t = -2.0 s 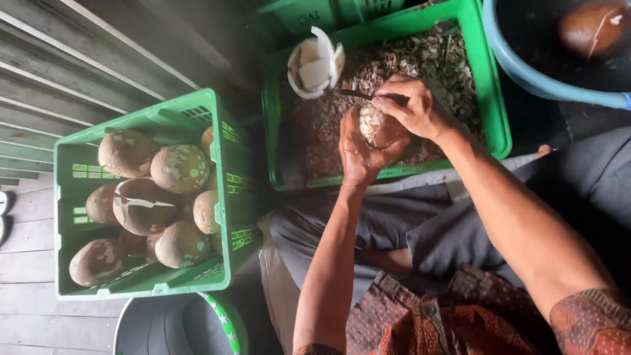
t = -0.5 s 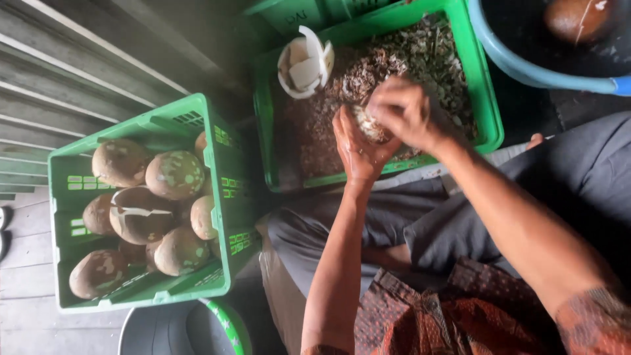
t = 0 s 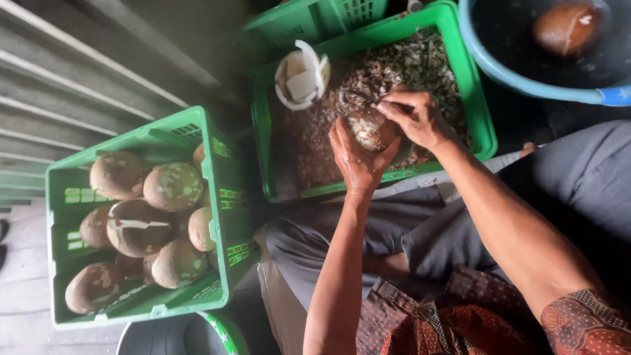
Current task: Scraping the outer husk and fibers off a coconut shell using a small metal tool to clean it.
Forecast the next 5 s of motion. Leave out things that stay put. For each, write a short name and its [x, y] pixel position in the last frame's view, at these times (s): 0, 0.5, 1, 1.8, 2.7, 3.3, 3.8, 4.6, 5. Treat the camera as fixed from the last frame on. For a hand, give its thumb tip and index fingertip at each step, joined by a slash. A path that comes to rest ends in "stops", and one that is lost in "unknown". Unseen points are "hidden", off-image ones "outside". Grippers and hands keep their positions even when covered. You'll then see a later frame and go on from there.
small metal peeling tool: [365, 100] [382, 91] hidden hidden [351, 111] [347, 116] [364, 108] [379, 99] [343, 135]
left hand: [398, 142]/[342, 114] [394, 149]/[347, 108] [393, 145]/[351, 120] [389, 163]/[364, 111] [393, 149]/[349, 120] [388, 143]/[347, 120] [393, 142]/[349, 115] [401, 148]/[357, 122] [391, 134]/[348, 117]
right hand: [378, 107]/[378, 107] [388, 102]/[387, 100] [361, 130]/[361, 127] [398, 110]/[389, 107] [365, 113]/[364, 113] [360, 121]/[362, 120] [370, 114]/[369, 112] [384, 105]/[389, 99] [356, 133]/[355, 131]

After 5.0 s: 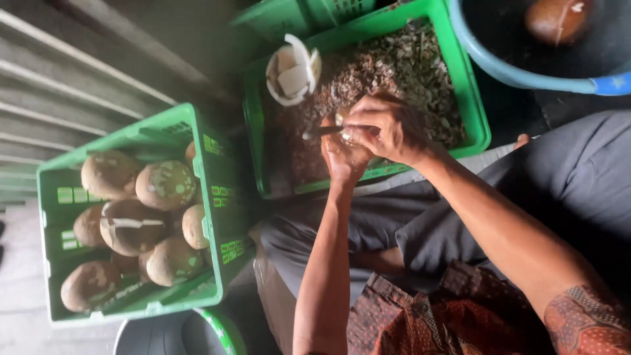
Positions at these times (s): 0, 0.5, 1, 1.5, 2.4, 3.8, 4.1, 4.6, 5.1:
small metal peeling tool: [332, 130] [351, 104] [365, 97] [376, 90] [348, 106] [357, 91] [364, 89] [354, 89] [364, 94]
left hand: [382, 128]/[339, 112] [383, 130]/[340, 111] [389, 147]/[348, 102] [387, 135]/[338, 107] [388, 140]/[344, 108] [386, 144]/[344, 107] [387, 137]/[337, 109] [390, 142]/[342, 100] [388, 152]/[339, 109]
right hand: [345, 128]/[345, 126] [354, 106]/[354, 106] [370, 108]/[369, 107] [375, 97]/[374, 95] [353, 112]/[356, 110] [367, 99]/[368, 96] [372, 96]/[371, 94] [361, 96]/[362, 94] [376, 104]/[375, 95]

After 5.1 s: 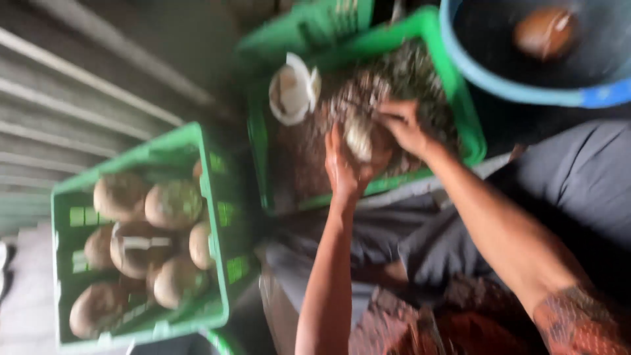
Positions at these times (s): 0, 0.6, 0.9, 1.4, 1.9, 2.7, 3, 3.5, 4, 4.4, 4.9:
small metal peeling tool: [365, 106] [361, 106] [359, 105] [354, 116] [378, 107] [359, 114] [357, 126] [348, 133] [364, 118] [386, 97] [389, 95]
left hand: [389, 162]/[341, 121] [392, 157]/[345, 115] [391, 156]/[344, 116] [390, 147]/[343, 121] [397, 159]/[344, 111] [393, 143]/[348, 114] [387, 147]/[350, 114] [394, 149]/[348, 119] [392, 146]/[347, 119] [400, 149]/[345, 119] [393, 163]/[353, 100]
right hand: [376, 116]/[375, 107] [358, 113]/[362, 108] [364, 109]/[364, 110] [362, 120]/[361, 117] [384, 114]/[383, 112] [370, 120]/[370, 116] [367, 131]/[368, 127] [361, 135]/[363, 131] [375, 124]/[373, 119] [390, 105]/[388, 108] [394, 104]/[392, 108]

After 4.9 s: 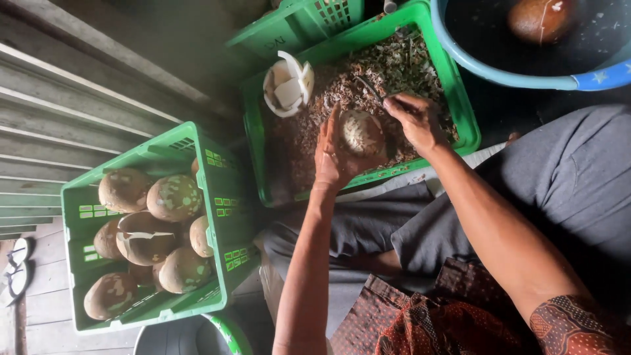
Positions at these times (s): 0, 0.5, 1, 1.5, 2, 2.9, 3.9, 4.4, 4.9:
partly peeled coconut: [361, 133] [362, 130] [360, 129] [360, 134] [363, 127] [369, 126] [336, 145] [336, 140] [330, 139]
small metal peeling tool: [375, 93] [364, 97] [354, 101] [352, 107] [384, 91] [360, 105] [395, 94] [371, 106] [306, 142]
left hand: [382, 160]/[338, 100] [387, 146]/[339, 105] [387, 148]/[338, 107] [384, 141]/[339, 111] [389, 148]/[332, 98] [390, 143]/[346, 109] [360, 155]/[311, 128] [363, 160]/[311, 118] [360, 149]/[318, 121]
right hand: [380, 100]/[379, 105] [357, 115]/[356, 110] [365, 109]/[365, 102] [358, 111]/[357, 107] [385, 98]/[386, 95] [367, 109]/[365, 105] [396, 100]/[397, 103] [381, 114]/[380, 114] [321, 137]/[322, 138]

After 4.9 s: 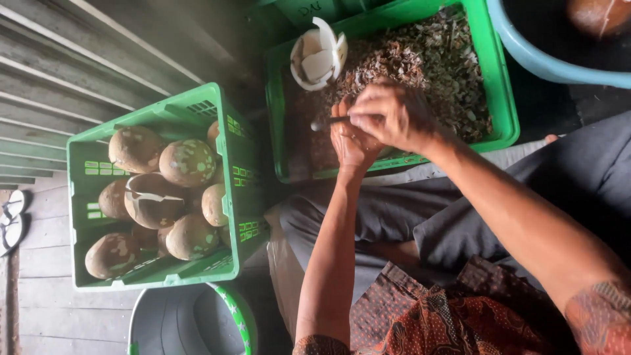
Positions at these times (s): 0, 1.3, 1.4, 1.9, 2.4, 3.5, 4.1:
partly peeled coconut: [361, 120] [374, 118] [371, 119] [371, 119] [369, 116] [379, 117] [381, 114]
small metal peeling tool: [338, 120] [372, 91] [373, 95] [358, 105] [368, 91] [380, 79] [380, 89]
left hand: [391, 133]/[351, 100] [389, 131]/[351, 101] [391, 135]/[349, 101] [386, 136]/[349, 106] [385, 135]/[342, 101] [401, 136]/[359, 97] [405, 133]/[354, 81]
right hand: [354, 116]/[354, 118] [381, 101]/[380, 98] [378, 104]/[379, 99] [361, 110]/[362, 111] [376, 104]/[374, 101] [390, 89]/[389, 92] [394, 100]/[390, 97]

